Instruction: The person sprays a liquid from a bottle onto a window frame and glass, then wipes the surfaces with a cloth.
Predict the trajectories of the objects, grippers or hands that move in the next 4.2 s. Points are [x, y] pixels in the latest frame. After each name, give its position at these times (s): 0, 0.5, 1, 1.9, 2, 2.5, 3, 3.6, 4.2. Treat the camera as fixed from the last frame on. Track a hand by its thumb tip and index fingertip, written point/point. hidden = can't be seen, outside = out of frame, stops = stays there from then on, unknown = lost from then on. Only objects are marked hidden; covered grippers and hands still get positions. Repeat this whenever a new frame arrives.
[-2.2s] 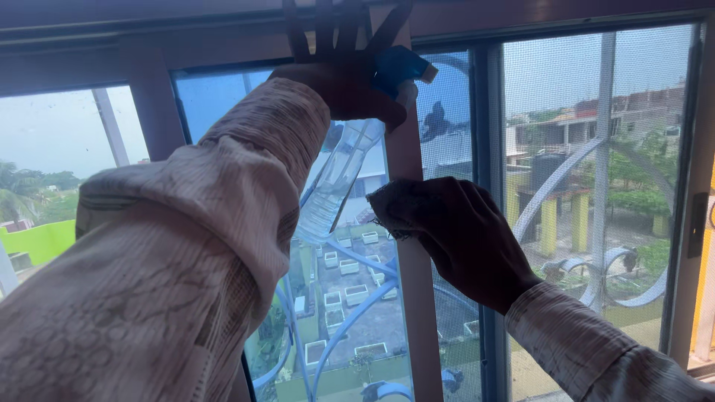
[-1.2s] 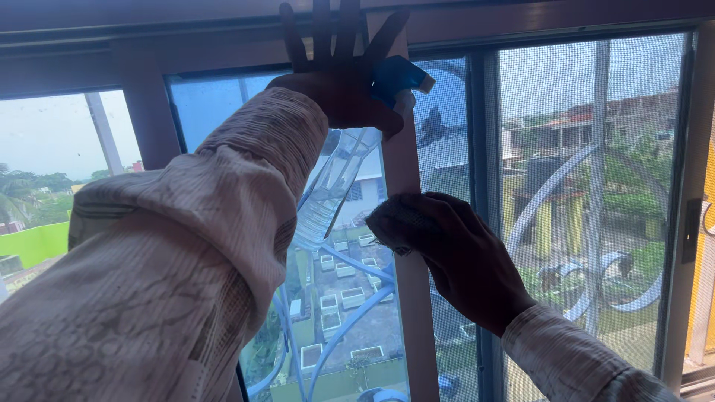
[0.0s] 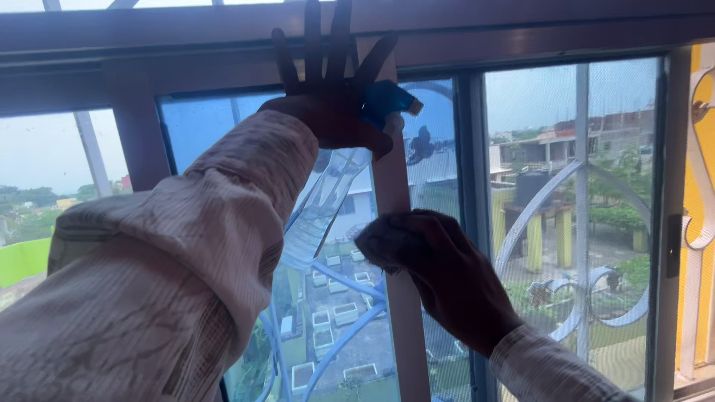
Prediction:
clear spray bottle with blue nozzle: [336, 172] [340, 176] [340, 175] [333, 168] [334, 163] [337, 159] [346, 158] stops
grey cleaning cloth: [387, 241] [396, 224] [387, 224] [392, 256] [390, 253] [389, 216] [395, 241] [386, 225] [394, 252]
left hand: [386, 157]/[388, 37] [393, 158]/[394, 38] [395, 155]/[394, 37] [383, 158]/[393, 28] [382, 157]/[393, 26] [382, 153]/[397, 77] [384, 154]/[418, 105] [389, 155]/[419, 76] [393, 151]/[406, 18]
right hand: [398, 266]/[374, 238] [418, 249]/[385, 223] [394, 248]/[371, 220] [401, 275]/[375, 252] [404, 272]/[377, 251] [396, 236]/[373, 217] [403, 262]/[386, 247] [398, 244]/[376, 221] [407, 271]/[391, 251]

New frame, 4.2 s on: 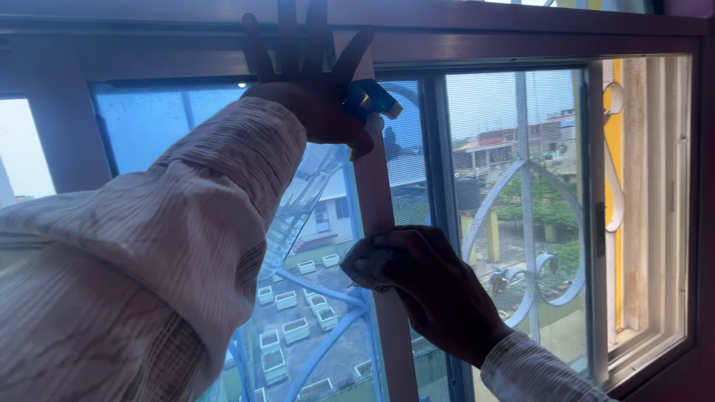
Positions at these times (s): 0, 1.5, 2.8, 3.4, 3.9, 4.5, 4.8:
clear spray bottle with blue nozzle: [316, 171] [324, 164] [309, 161] [308, 174] [307, 184] [307, 174] [310, 178]
grey cleaning cloth: [372, 261] [365, 216] [355, 255] [366, 294] [347, 239] [353, 270] [360, 292]
left hand: [362, 159]/[366, 27] [356, 159]/[362, 66] [341, 158]/[338, 122] [343, 166]/[343, 93] [356, 161]/[345, 36] [352, 166]/[340, 37] [354, 166]/[339, 41]
right hand: [385, 279]/[369, 260] [368, 246]/[351, 216] [363, 276]/[339, 266] [382, 312]/[358, 295] [362, 263]/[343, 234] [362, 298]/[342, 268] [379, 309]/[352, 276]

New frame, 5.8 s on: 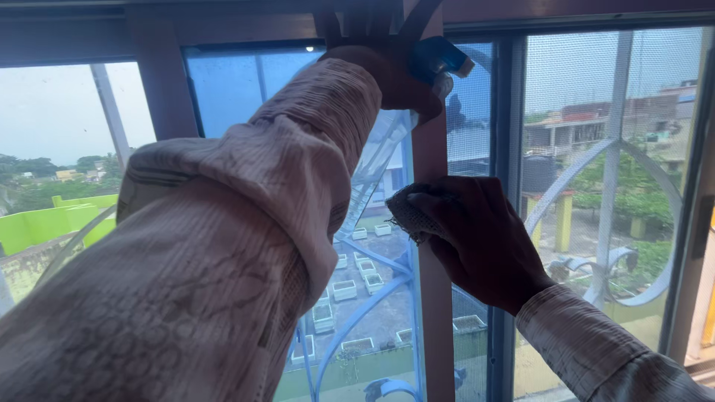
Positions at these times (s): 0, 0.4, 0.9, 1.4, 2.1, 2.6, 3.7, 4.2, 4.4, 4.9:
clear spray bottle with blue nozzle: [388, 128] [386, 132] [383, 135] [383, 134] [384, 127] [389, 129] [384, 137] [397, 165] [402, 177] [417, 211]
grey cleaning cloth: [417, 209] [421, 244] [410, 207] [418, 236] [421, 210] [430, 252] [426, 289] [425, 291] [436, 301] [456, 321]
left hand: [433, 119]/[415, 81] [426, 121]/[422, 84] [427, 123]/[426, 84] [427, 123]/[445, 71] [424, 129]/[439, 84] [425, 132]/[434, 92] [421, 132]/[418, 103] unknown
right hand: [428, 236]/[413, 198] [437, 266]/[421, 227] [427, 227]/[402, 200] [446, 264]/[419, 230] [451, 238]/[436, 206] [451, 284]/[431, 254] [441, 318]/[422, 284] [449, 319]/[424, 293] [450, 330]/[430, 301] [455, 356]/[452, 312]

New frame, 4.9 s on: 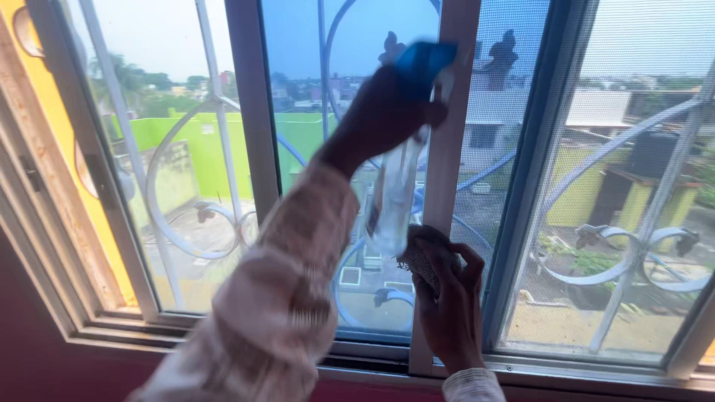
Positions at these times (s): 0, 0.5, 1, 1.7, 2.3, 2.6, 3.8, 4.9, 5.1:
clear spray bottle with blue nozzle: [404, 151] [421, 213] [406, 231] [389, 267] [389, 267] [389, 277] [383, 267] [385, 251] [383, 252]
grey cleaning cloth: [428, 257] [452, 258] [470, 274] [427, 256] [434, 269] [434, 256] [425, 281] [427, 290] [425, 292]
left hand: [443, 115]/[433, 100] [448, 170]/[444, 168] [419, 256]/[414, 226] [394, 298]/[400, 278] [391, 297]/[409, 258] [387, 308]/[403, 278] [382, 299]/[409, 254] [386, 282]/[410, 243] [388, 284]/[408, 247]
right hand: [419, 284]/[424, 247] [438, 284]/[456, 270] [470, 284]/[496, 275] [412, 265]/[432, 244] [420, 277]/[446, 265] [422, 264]/[447, 252] [414, 286]/[440, 276] [419, 293]/[436, 290] [417, 296]/[436, 290]

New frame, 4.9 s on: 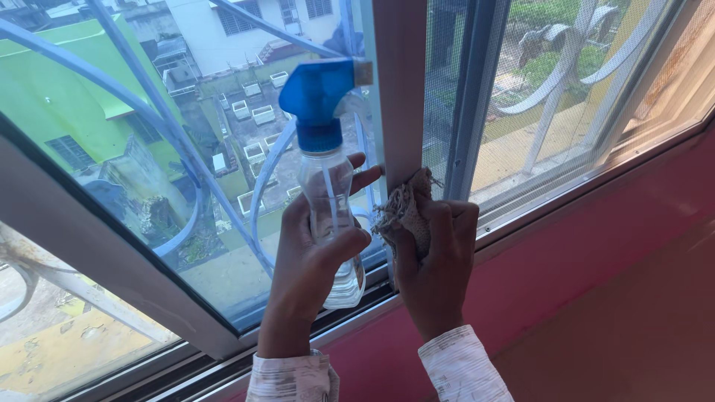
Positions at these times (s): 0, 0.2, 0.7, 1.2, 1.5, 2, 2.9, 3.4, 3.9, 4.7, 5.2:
clear spray bottle with blue nozzle: [330, 192] [326, 195] [334, 197] [338, 188] [358, 183] [344, 175] [337, 159] [341, 180] [350, 188] [351, 185] [348, 207]
grey cleaning cloth: [406, 214] [404, 218] [403, 232] [406, 226] [406, 235] [414, 212] [399, 232] [414, 246] [409, 229] [404, 253] [422, 273]
left hand: [359, 241]/[358, 160] [362, 242]/[356, 167] [383, 239]/[328, 171] [387, 224]/[341, 176] [386, 210]/[363, 184] [370, 196]/[360, 178] [365, 182]/[352, 160] [375, 200]/[362, 182] [385, 206]/[364, 183] [385, 207]/[364, 187] [382, 222]/[362, 200]
right hand: [395, 223]/[418, 209] [394, 228]/[418, 209] [391, 230]/[426, 210] [386, 233]/[417, 211] [392, 244]/[420, 216] [410, 229]/[438, 195] [389, 248]/[410, 226] [408, 246]/[438, 228] [399, 244]/[427, 206] [391, 276]/[412, 242] [417, 274]/[446, 249]

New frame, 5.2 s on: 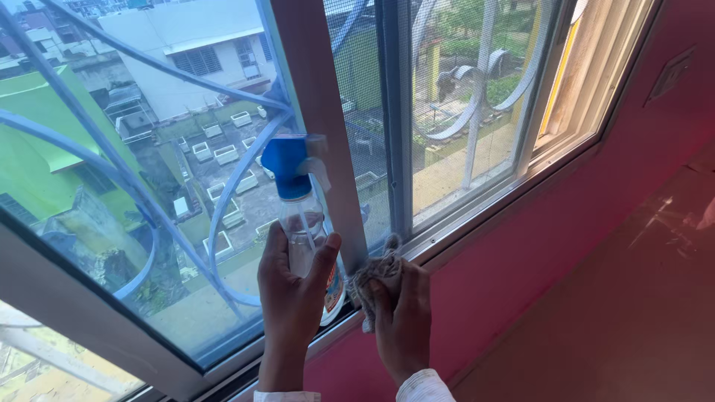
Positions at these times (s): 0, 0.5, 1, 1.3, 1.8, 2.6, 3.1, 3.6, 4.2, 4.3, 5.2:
clear spray bottle with blue nozzle: [305, 232] [309, 230] [305, 240] [306, 251] [309, 257] [302, 265] [299, 264] [320, 281] [317, 293] [315, 296] [322, 291]
grey cleaning cloth: [377, 281] [363, 269] [365, 283] [380, 275] [363, 286] [402, 267] [395, 279] [370, 290] [406, 271] [416, 269] [372, 292]
left hand: [333, 241]/[317, 225] [335, 242]/[322, 225] [338, 248]/[317, 222] [335, 258]/[319, 235] [337, 262]/[321, 238] [331, 269]/[316, 247] [326, 266]/[314, 248] [346, 279]/[331, 264] [346, 285]/[333, 276] [344, 284]/[333, 277] [349, 281]/[340, 273]
right hand: [373, 282]/[394, 258] [360, 292]/[375, 252] [359, 302]/[375, 263] [381, 293]/[398, 252] [359, 306]/[379, 267] [397, 282]/[414, 259] [389, 284]/[411, 263] [361, 308]/[385, 276] [397, 283]/[413, 259] [407, 282]/[430, 258] [384, 305]/[385, 281]

